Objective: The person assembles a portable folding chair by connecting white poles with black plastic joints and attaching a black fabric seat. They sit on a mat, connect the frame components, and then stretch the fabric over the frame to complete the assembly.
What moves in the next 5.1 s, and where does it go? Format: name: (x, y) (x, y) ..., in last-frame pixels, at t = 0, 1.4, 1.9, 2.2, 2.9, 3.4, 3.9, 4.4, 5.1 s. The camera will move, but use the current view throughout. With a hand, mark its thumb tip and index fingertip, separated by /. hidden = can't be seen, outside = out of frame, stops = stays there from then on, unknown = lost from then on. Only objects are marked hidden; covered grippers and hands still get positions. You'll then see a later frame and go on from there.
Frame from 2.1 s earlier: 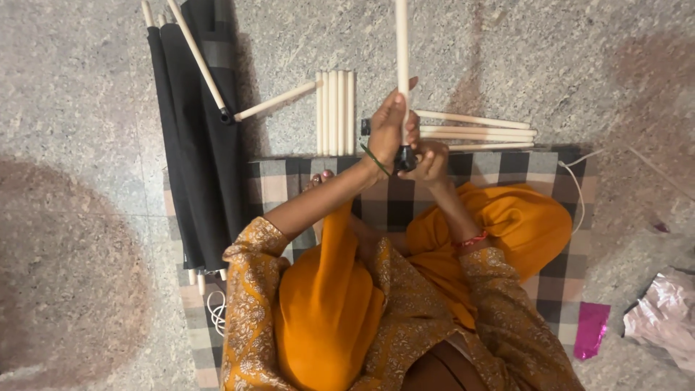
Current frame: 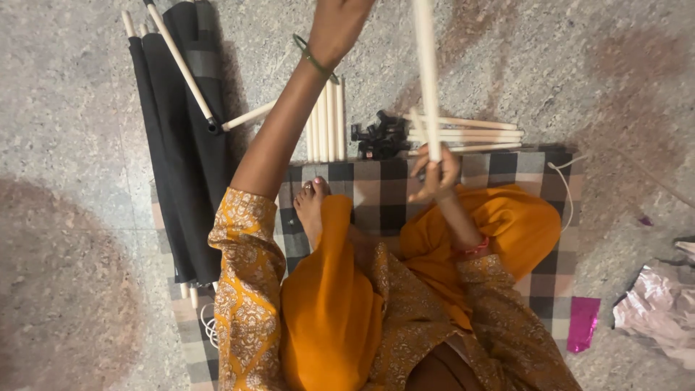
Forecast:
white pole side frame with black joints: (428, 60) (591, 28) (604, 32) (610, 26) (600, 25) (594, 28) (595, 33) (591, 29) (601, 31)
black fabric panel with two white rods: (168, 157) (162, 166) (76, 195) (113, 164) (257, 44) outside outside (372, 29) (367, 41)
right hand: (430, 163)/(428, 148) (568, 76)/(564, 61) (583, 79)/(573, 65) (582, 80)/(573, 65) (575, 83)/(564, 66) (574, 83)/(560, 66) (577, 89)/(565, 71) (577, 111)/(572, 70) (583, 90)/(572, 65)

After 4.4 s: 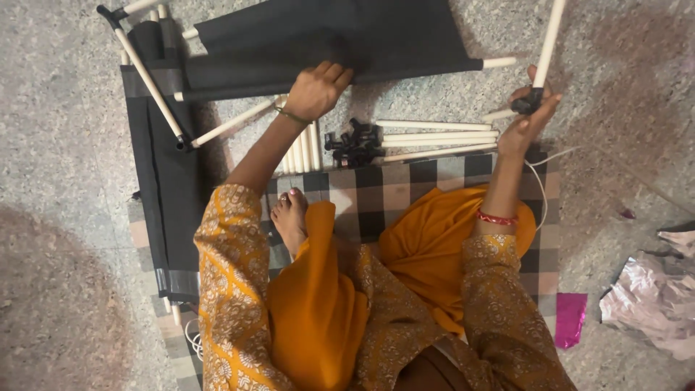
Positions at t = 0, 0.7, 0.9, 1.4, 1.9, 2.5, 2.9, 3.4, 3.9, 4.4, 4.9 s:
white pole side frame with black joints: (552, 33) (562, 34) (559, 36) (556, 36) (556, 36) (553, 34) (554, 22) (564, 28) (552, 20) (525, 59) (513, 84)
white pole side frame with black joints: (149, 83) (149, 83) (149, 83) (149, 83) (149, 83) (149, 83) (149, 83) (149, 83) (149, 83) (149, 83) (171, 96)
black fabric panel with two white rods: (337, 46) (333, 57) (335, 56) (334, 56) (333, 56) (342, 57) (340, 53) (349, 52) (341, 56) (348, 72) (351, 71)
left hand: (339, 83)/(344, 72) (325, 94)/(339, 80) (325, 94)/(338, 81) (325, 92)/(339, 80) (325, 91)/(339, 78) (339, 92)/(352, 78) (339, 91)/(350, 76) (343, 86)/(362, 70) (342, 91)/(359, 73) (340, 121)/(344, 109) (217, 119)/(226, 123)
right hand: (546, 112)/(539, 73) (551, 91)/(539, 67) (547, 86)/(537, 67) (547, 87)/(535, 67) (546, 85)/(534, 68) (554, 85)/(538, 65) (559, 92)/(538, 64) (582, 116)/(614, 62) (484, 85)/(501, 52) (401, 104)/(395, 87) (408, 101)/(403, 91)

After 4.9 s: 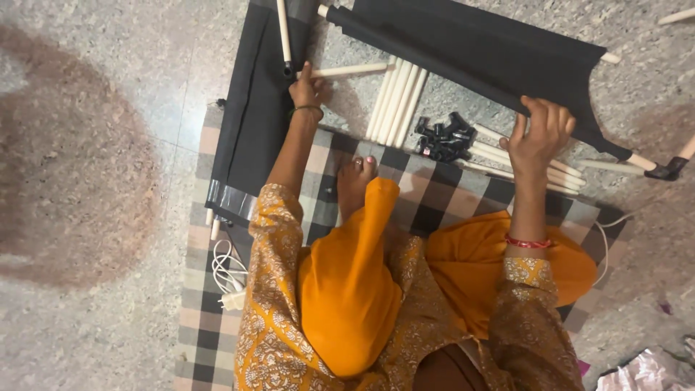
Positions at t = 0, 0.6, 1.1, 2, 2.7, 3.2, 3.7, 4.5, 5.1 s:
white pole side frame with black joints: (688, 150) (688, 150) (688, 150) (688, 150) outside outside outside outside outside
white pole side frame with black joints: (283, 22) (310, 8) (306, 2) outside outside outside outside outside outside
black fabric panel with two white rods: (478, 63) (479, 59) (482, 60) (477, 62) (504, 58) (501, 60) (491, 62) (481, 61) (475, 62)
left hand: (308, 61)/(314, 69) (316, 20)/(305, 8) (313, 14)/(304, 3) (318, 30)/(309, 18) (340, 39)/outside (346, 26)/(322, 6) (345, 34)/(306, 4) outside outside
right hand: (522, 115)/(525, 103) (525, 113)/(527, 104) (527, 115)/(529, 104) (531, 112)/(534, 103) outside (671, 155)/outside (677, 153)/outside (687, 150)/outside (566, 22)/(585, 2)

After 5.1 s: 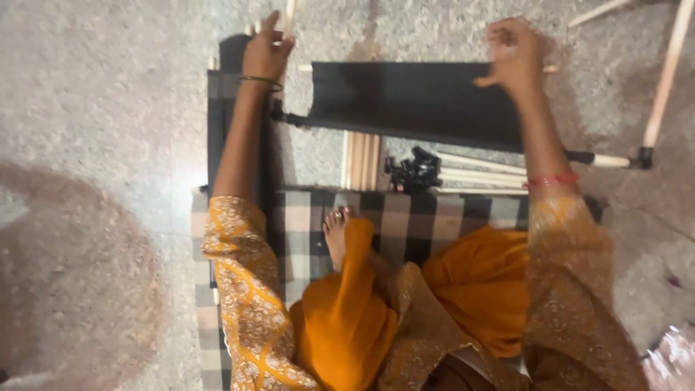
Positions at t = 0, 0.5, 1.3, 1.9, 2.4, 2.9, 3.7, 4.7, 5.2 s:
white pole side frame with black joints: (671, 65) (671, 65) (671, 65) (671, 65) (671, 65) (671, 65) (671, 65) (668, 122) (686, 108)
white pole side frame with black joints: (288, 27) (269, 8) (259, 2) (263, 6) (269, 9) (274, 14) (266, 48) stops
black fabric panel with two white rods: (418, 103) (420, 108) (410, 65) (412, 60) (424, 58) (432, 57) (426, 75) (422, 80) (407, 73)
left hand: (290, 37)/(271, 8) (294, 13)/outside outside/(291, 8) (286, 0)/outside (291, 6)/outside (292, 15)/outside outside outside outside
right hand: (483, 57)/(493, 40) (396, 74)/(395, 57) outside outside outside outside outside (649, 61)/outside (667, 48)/outside

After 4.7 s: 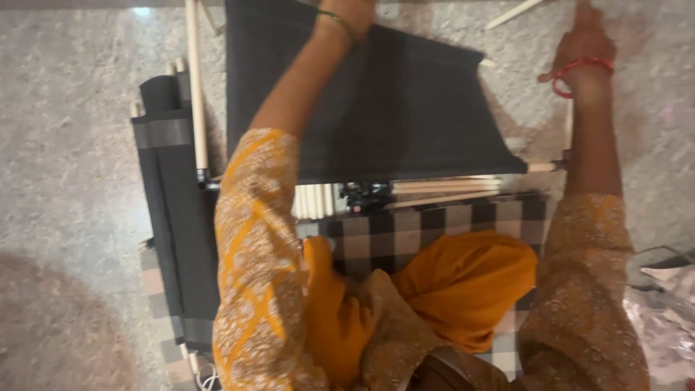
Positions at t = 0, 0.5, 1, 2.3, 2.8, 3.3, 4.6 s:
white pole side frame with black joints: (571, 98) (564, 83) (562, 92) (562, 93) (561, 95) (557, 93) (551, 96)
black fabric panel with two white rods: (364, 103) (344, 101) (353, 97) (354, 91) (355, 95) (359, 93) (346, 92)
left hand: (364, 12)/(363, 6) (410, 25)/(400, 12) (424, 6)/outside outside (427, 1)/outside outside outside
right hand: (552, 55)/(584, 3) (559, 41)/outside (554, 59)/(571, 15) (556, 59)/(575, 11) (546, 10)/(559, 4) (556, 13)/(573, 13) (558, 21)/(567, 2)

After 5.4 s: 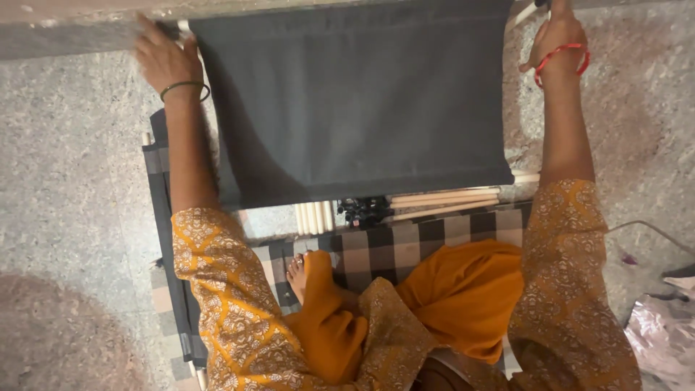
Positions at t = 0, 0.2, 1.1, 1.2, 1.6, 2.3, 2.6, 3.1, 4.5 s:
white pole side frame with black joints: (548, 87) (554, 92) (546, 80) (546, 80) (545, 76) (539, 79) (536, 79) (534, 77) (529, 70)
white pole side frame with black joints: (187, 119) (190, 126) (195, 114) (195, 114) (201, 99) (199, 90) (203, 93) (202, 96) (203, 90)
left hand: (188, 36)/(139, 14) (173, 42)/(160, 34) (186, 77)/(154, 64) (182, 105)/(167, 99) (213, 146)/(206, 130) (205, 139)/(215, 138) (207, 139)/(216, 138) (205, 142)/(218, 150) (208, 129)/(220, 142)
right hand: (544, 28)/(555, 5) (545, 29)/outside (564, 51)/(568, 44) (587, 68)/(574, 60) (582, 133)/(551, 102) (528, 159)/(577, 129) (573, 135)/(542, 110) (521, 115)/(567, 75) (529, 98)/(526, 107)

